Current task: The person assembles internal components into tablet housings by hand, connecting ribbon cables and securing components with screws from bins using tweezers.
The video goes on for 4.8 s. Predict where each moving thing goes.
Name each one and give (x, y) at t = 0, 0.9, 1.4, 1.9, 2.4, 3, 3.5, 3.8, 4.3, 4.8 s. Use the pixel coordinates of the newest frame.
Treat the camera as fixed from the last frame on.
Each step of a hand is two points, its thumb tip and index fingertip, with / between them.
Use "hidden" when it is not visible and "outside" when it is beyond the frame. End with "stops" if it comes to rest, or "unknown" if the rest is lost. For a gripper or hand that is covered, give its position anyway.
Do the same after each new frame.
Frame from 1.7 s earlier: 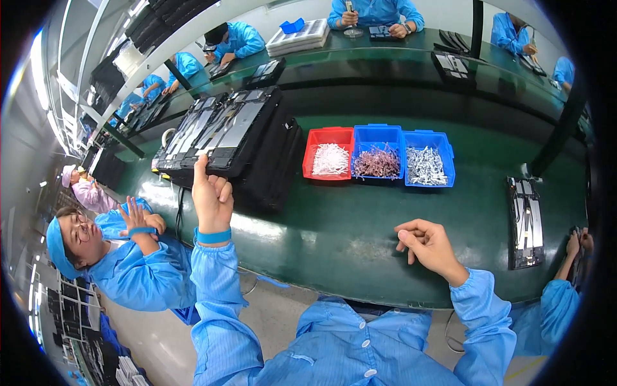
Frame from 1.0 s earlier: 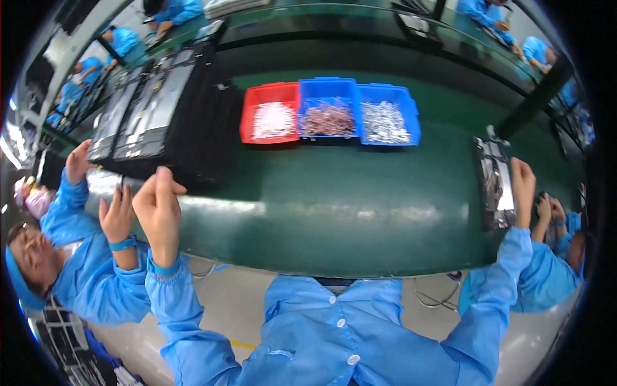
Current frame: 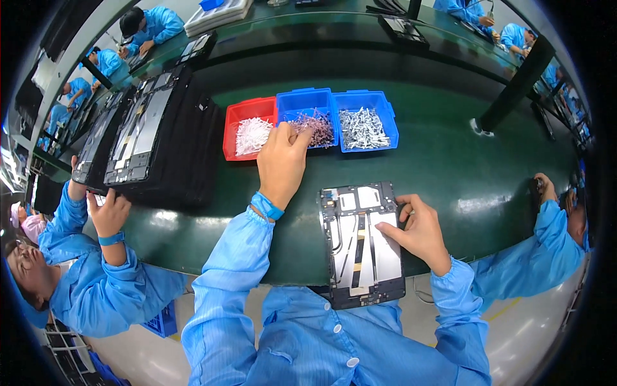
small thin wire component: hidden (293, 122) (322, 222) (329, 227) (327, 221) (317, 224) stops
left hand: (306, 143)/(306, 132) (294, 125)/(293, 122) (319, 228)/(323, 223) (320, 233)/(322, 224) (313, 226)/(307, 206) (312, 224)/(309, 227) (312, 225)/(308, 229) (311, 224)/(307, 229) (311, 224)/(307, 228) (316, 220)/(307, 218)
right hand: (382, 226)/(401, 204) (386, 218)/(397, 203) (384, 227)/(393, 207) (336, 237)/(338, 230) (335, 226)/(335, 221) (329, 231)/(328, 226) (329, 232)/(334, 228) (328, 232)/(329, 226) (328, 232)/(329, 227) (336, 226)/(340, 223)

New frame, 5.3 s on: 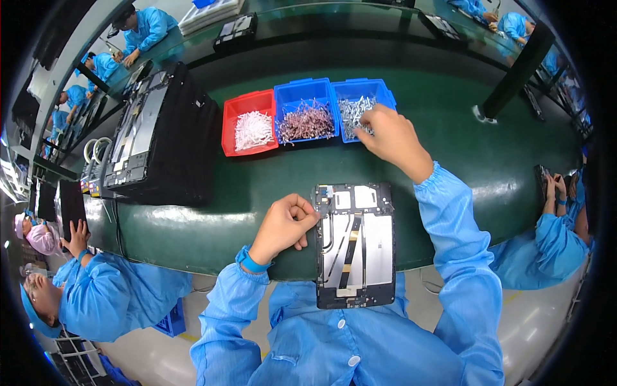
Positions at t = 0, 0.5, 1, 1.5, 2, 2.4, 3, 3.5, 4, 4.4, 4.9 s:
black tablet housing with silver interior: (355, 245) (355, 245) (355, 245) (355, 245) (355, 245) (356, 247) (312, 172) (311, 177) (314, 177) stops
small silver button strip: (366, 125) (345, 192) (328, 198) (323, 202) (362, 199) (373, 213) (391, 192) (331, 222) (333, 225) (338, 229) (339, 227)
left hand: (319, 215)/(310, 216) (319, 205)/(317, 196) (328, 207)/(328, 206) (315, 200)/(318, 205) (282, 195)/(272, 178) (329, 239)/(328, 227) (323, 213)/(316, 197) (318, 217)/(297, 181) (323, 220)/(318, 216) (323, 225)/(321, 215) (323, 223)/(323, 216)
right hand: (365, 127)/(368, 125) (354, 197)/(355, 194) (332, 197)/(331, 196) (336, 208)/(335, 204) (365, 197)/(366, 196) (374, 216)/(376, 216) (399, 186)/(394, 186) (337, 224)/(340, 220) (337, 229)/(341, 223) (342, 229)/(354, 229) (341, 227)/(350, 227)

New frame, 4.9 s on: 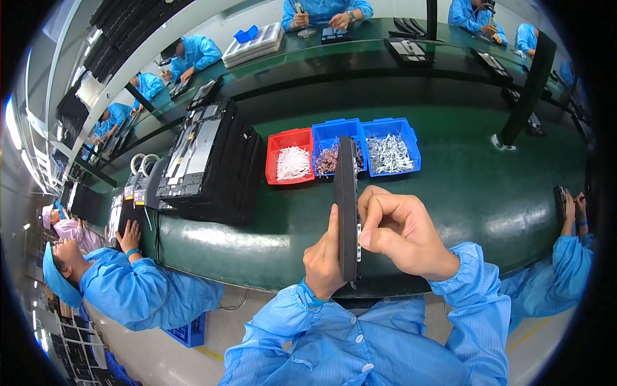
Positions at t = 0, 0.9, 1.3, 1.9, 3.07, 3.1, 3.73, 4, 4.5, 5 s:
black tablet housing with silver interior: (348, 208) (353, 207) (351, 206) (356, 206) (237, 159) (222, 152) (186, 145) stops
small silver button strip: (360, 242) (368, 235) (362, 237) (372, 238) hidden hidden hidden hidden hidden hidden
left hand: (350, 246)/(350, 239) (359, 242)/(349, 213) (350, 239)/(348, 218) (361, 237)/(343, 202) (213, 211)/(229, 226) (193, 202)/(209, 215) (153, 175)/(157, 200) (156, 182)/(177, 206) (316, 201)/(315, 190) (320, 179)/(318, 174)
right hand: (361, 241)/(368, 243) (369, 254)/(373, 215) (364, 232)/(361, 195) (374, 259)/(372, 202) (362, 219)/(351, 215) (360, 220)/(352, 218) (359, 227)/(359, 227) (363, 227)/(363, 229) (357, 224)/(359, 226) (362, 219)/(362, 223)

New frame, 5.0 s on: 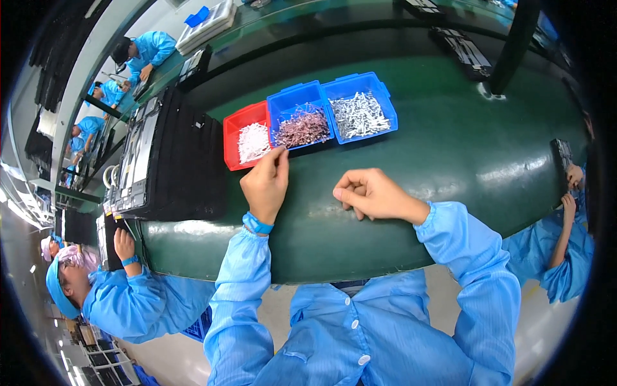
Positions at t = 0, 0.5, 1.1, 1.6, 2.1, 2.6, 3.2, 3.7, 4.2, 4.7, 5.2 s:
black tablet housing with silver interior: (464, 53) (464, 53) (443, 41) (441, 56) (439, 77) (442, 177) (406, 214) (378, 236) stops
small thin wire component: (285, 150) (274, 147) (341, 170) (367, 149) (358, 144) (354, 150) (396, 207) (334, 203) (310, 197) (338, 224) (335, 227)
small thin wire component: hidden hidden hidden hidden hidden (329, 141) (276, 200) stops
left hand: (286, 155)/(283, 150) (270, 152)/(270, 147) (338, 176)/(337, 170) (367, 158)/(366, 153) (357, 151)/(355, 146) (352, 157)/(351, 152) (395, 213)/(393, 208) (330, 207)/(329, 202) (306, 199)/(303, 195) (332, 231)/(331, 221) (331, 232)/(328, 226)
right hand: (339, 193)/(341, 196) (460, 82)/(457, 85) (464, 50)/(463, 58) (460, 65)/(457, 78) (460, 97)/(455, 105) (450, 227)/(434, 241) (438, 199)/(451, 178) (420, 175)/(430, 164) (427, 155)/(426, 158) (351, 233)/(345, 214) (347, 233)/(341, 225)

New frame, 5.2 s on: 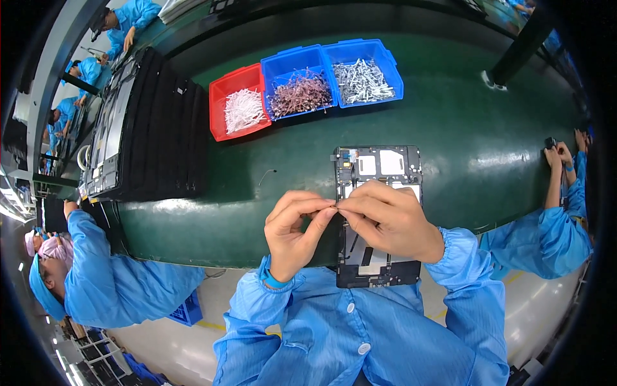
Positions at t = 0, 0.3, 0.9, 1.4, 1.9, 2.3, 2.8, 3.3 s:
small thin wire component: (336, 206) (340, 208) (350, 195) (338, 185) stops
left hand: (330, 211)/(328, 203) (332, 211)/(328, 203) (334, 206)/(332, 186) (332, 186)/(329, 186) (331, 189)/(326, 188) (336, 187)/(325, 189) (329, 188)/(326, 189) (326, 188)/(325, 188)
right hand: (350, 212)/(345, 203) (354, 215)/(350, 206) (358, 203)/(358, 195) (351, 191)/(354, 186) (351, 189)/(350, 183) (352, 189)/(355, 186) (350, 189)/(349, 185) (350, 188)/(349, 184)

